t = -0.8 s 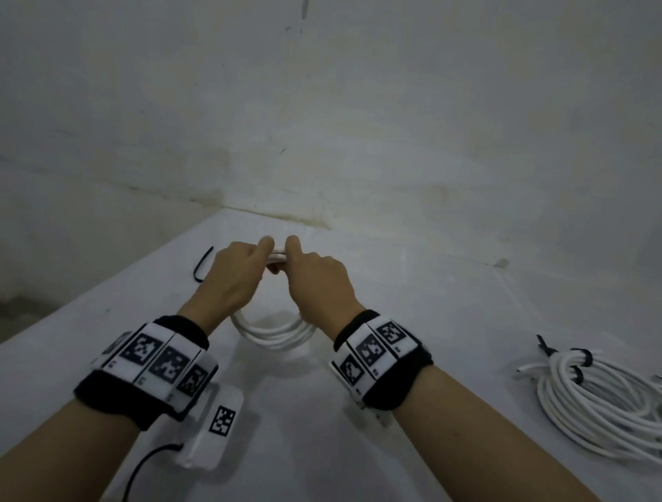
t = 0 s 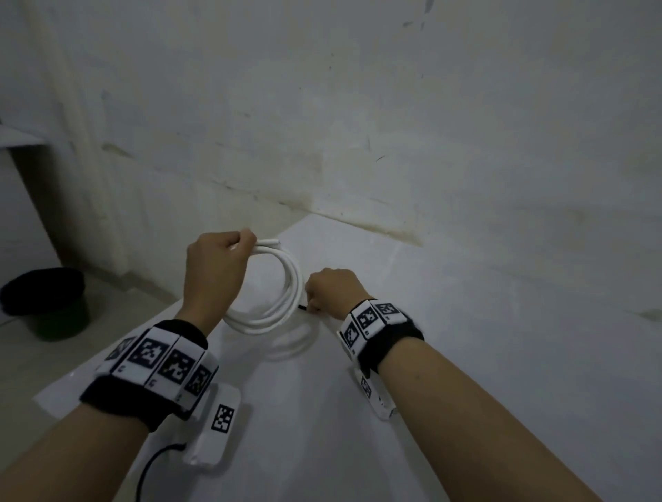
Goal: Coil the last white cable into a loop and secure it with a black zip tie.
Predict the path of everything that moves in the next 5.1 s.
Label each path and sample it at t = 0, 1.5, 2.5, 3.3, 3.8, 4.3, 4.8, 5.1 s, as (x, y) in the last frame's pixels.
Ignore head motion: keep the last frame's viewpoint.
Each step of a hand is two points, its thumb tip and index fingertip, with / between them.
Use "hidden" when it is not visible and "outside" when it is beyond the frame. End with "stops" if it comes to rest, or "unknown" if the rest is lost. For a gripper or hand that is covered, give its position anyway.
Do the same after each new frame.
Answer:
coiled white cable: (261, 288) (595, 405) (624, 427) (617, 414) (634, 415) (608, 394) (612, 403) (612, 403)
black zip tie: (302, 307) outside outside outside outside (660, 345) outside outside
left hand: (243, 227)/(235, 262) (620, 321)/(609, 332) (644, 343)/(652, 321) (642, 343)/(653, 333) (654, 346)/(659, 351) (629, 331)/(628, 325) (636, 340)/(642, 340) (642, 343)/(641, 332)
right hand: (314, 295)/(316, 295) (628, 375)/(629, 370) (653, 371)/outside outside/(653, 341) outside (661, 344)/outside outside outside

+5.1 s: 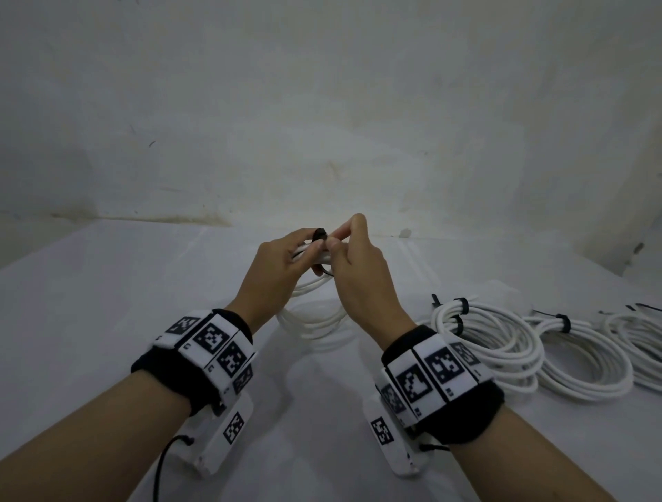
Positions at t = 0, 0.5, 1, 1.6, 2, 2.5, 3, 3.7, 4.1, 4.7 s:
coiled white cable: (312, 291) (309, 293) (314, 300) (311, 302) (310, 299) (310, 304) (322, 286) (343, 299) (347, 278) (374, 342)
black zip tie: (320, 236) (317, 235) (322, 239) (318, 241) (314, 233) (330, 250) (330, 212) (350, 243) (326, 230) (365, 303)
left hand: (321, 239)/(329, 233) (318, 236)/(330, 239) (325, 242)/(335, 240) (323, 242)/(332, 245) (316, 238)/(326, 242) (322, 241)/(332, 247) (345, 244)/(324, 214) (373, 256)/(356, 229) (342, 232)/(327, 227) (368, 392)/(354, 319)
right hand: (331, 234)/(332, 238) (328, 233)/(329, 239) (332, 234)/(333, 238) (328, 237)/(329, 240) (322, 236)/(328, 235) (318, 226)/(330, 232) (327, 171)/(330, 182) (354, 195)/(355, 205) (361, 243)/(370, 249) (378, 331)/(391, 296)

